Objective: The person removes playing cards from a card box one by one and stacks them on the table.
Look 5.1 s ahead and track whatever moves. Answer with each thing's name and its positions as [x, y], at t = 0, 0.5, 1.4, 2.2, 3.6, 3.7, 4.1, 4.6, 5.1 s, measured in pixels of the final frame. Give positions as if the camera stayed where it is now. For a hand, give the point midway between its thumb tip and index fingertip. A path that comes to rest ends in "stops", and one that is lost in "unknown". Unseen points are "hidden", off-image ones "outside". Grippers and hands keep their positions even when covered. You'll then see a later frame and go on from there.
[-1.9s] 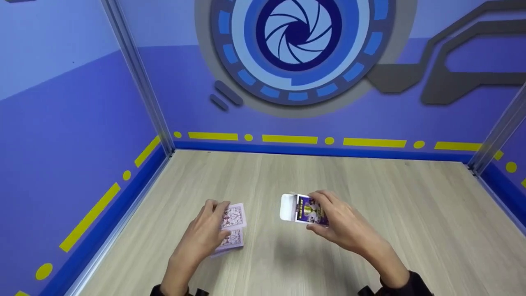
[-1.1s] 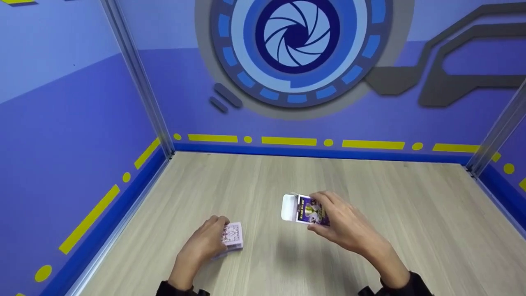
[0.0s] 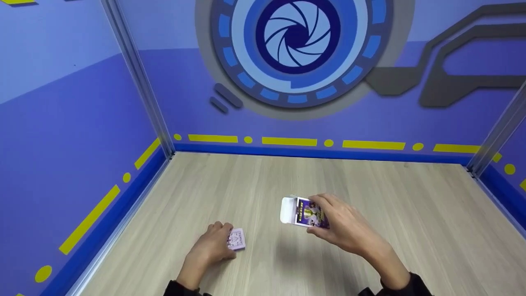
purple card box: [307, 212] [307, 212] [306, 214] [294, 227] [296, 225] [297, 224] [295, 228] [295, 227] [301, 212]
pink-backed playing card: [235, 238] [236, 237] [216, 240] stops
pink-backed playing card: hidden hidden hidden hidden [266, 225] [266, 224] [266, 230] [267, 229] [237, 209]
left hand: [237, 244] [238, 242] [235, 222] [276, 229] [266, 221] [265, 222] [271, 234] [270, 232] [237, 212]
right hand: [311, 217] [310, 218] [309, 219] [296, 231] [296, 230] [296, 229] [294, 232] [295, 231] [306, 217]

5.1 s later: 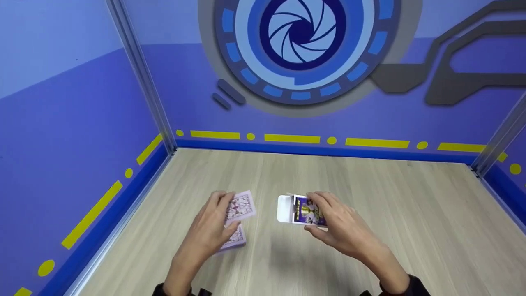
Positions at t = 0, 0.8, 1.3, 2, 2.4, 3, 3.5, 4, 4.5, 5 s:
purple card box: [304, 210] [308, 208] [307, 209] [306, 211] [306, 211] [305, 213] [304, 213] [303, 214] [300, 222] [296, 227]
pink-backed playing card: [239, 206] [228, 217] [234, 231] [237, 238] [239, 238] [242, 236] [242, 236] [228, 239] stops
left hand: [240, 209] [230, 221] [231, 235] [233, 242] [236, 240] [243, 238] [244, 238] [246, 221] [279, 225] [281, 226]
right hand: [309, 215] [312, 212] [310, 214] [311, 215] [310, 216] [309, 218] [308, 218] [307, 219] [302, 225] [296, 230]

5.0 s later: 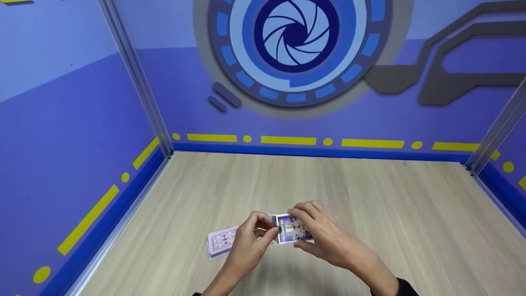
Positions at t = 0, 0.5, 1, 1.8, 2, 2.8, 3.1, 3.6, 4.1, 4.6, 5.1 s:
purple card box: [293, 229] [288, 233] [291, 230] [296, 223] [295, 225] [303, 211] stops
pink-backed playing card: hidden hidden [269, 230] [263, 223] [263, 227] [232, 207] [227, 217] [228, 227] [232, 235] [234, 237] [237, 236]
left hand: [278, 228] [276, 232] [273, 227] [271, 228] [272, 232] [233, 213] [230, 222] [229, 233] [231, 240] [231, 243] [239, 242]
right hand: [293, 232] [290, 237] [292, 234] [295, 227] [294, 229] [306, 217] stops

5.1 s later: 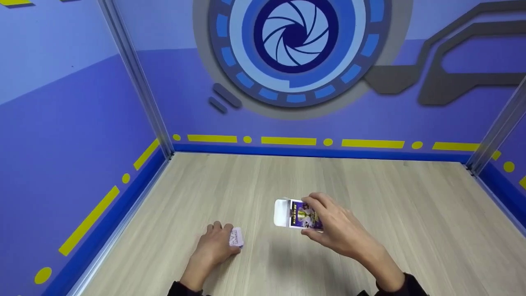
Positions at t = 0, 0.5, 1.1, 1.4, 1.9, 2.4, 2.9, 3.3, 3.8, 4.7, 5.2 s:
purple card box: [301, 214] [301, 214] [301, 214] [300, 214] [294, 224] [290, 230] [287, 234] [287, 233] [293, 225] [292, 228] [296, 220]
pink-backed playing card: [236, 237] [236, 237] [217, 240] stops
pink-backed playing card: hidden hidden hidden hidden hidden hidden hidden hidden [264, 227] [263, 230] [252, 222]
left hand: [239, 242] [238, 242] [239, 221] [252, 216] [272, 226] [274, 229] [274, 231] [272, 231] [266, 223] [274, 234] [256, 224]
right hand: [305, 220] [304, 219] [304, 219] [303, 220] [296, 228] [291, 234] [288, 238] [289, 237] [292, 230] [292, 232] [297, 224]

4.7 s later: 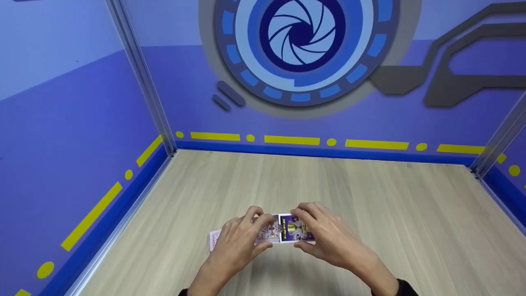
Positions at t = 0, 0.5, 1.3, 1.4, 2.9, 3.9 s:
purple card box: [295, 228] [300, 220] [305, 210] stops
pink-backed playing card: [266, 229] [256, 221] [223, 222] [225, 224] [236, 236] [239, 234]
left hand: [277, 233] [259, 223] [221, 226] [222, 228] [236, 242] [244, 237]
right hand: [295, 232] [301, 224] [310, 216] stops

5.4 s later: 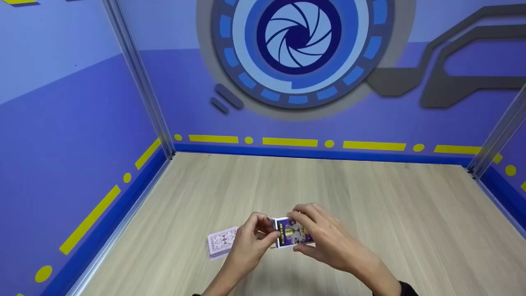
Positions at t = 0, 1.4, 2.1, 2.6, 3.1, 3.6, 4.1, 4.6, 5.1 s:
purple card box: [292, 232] [297, 227] [297, 225] [305, 208] [305, 209] [305, 210] stops
pink-backed playing card: hidden [267, 229] [267, 227] [230, 213] [227, 224] [231, 234] [234, 237] [236, 236] [238, 236]
left hand: [279, 231] [275, 234] [269, 232] [229, 218] [228, 229] [230, 240] [231, 243] [240, 239] [241, 241]
right hand: [292, 236] [296, 231] [296, 230] [310, 215] [310, 215] [309, 216] stops

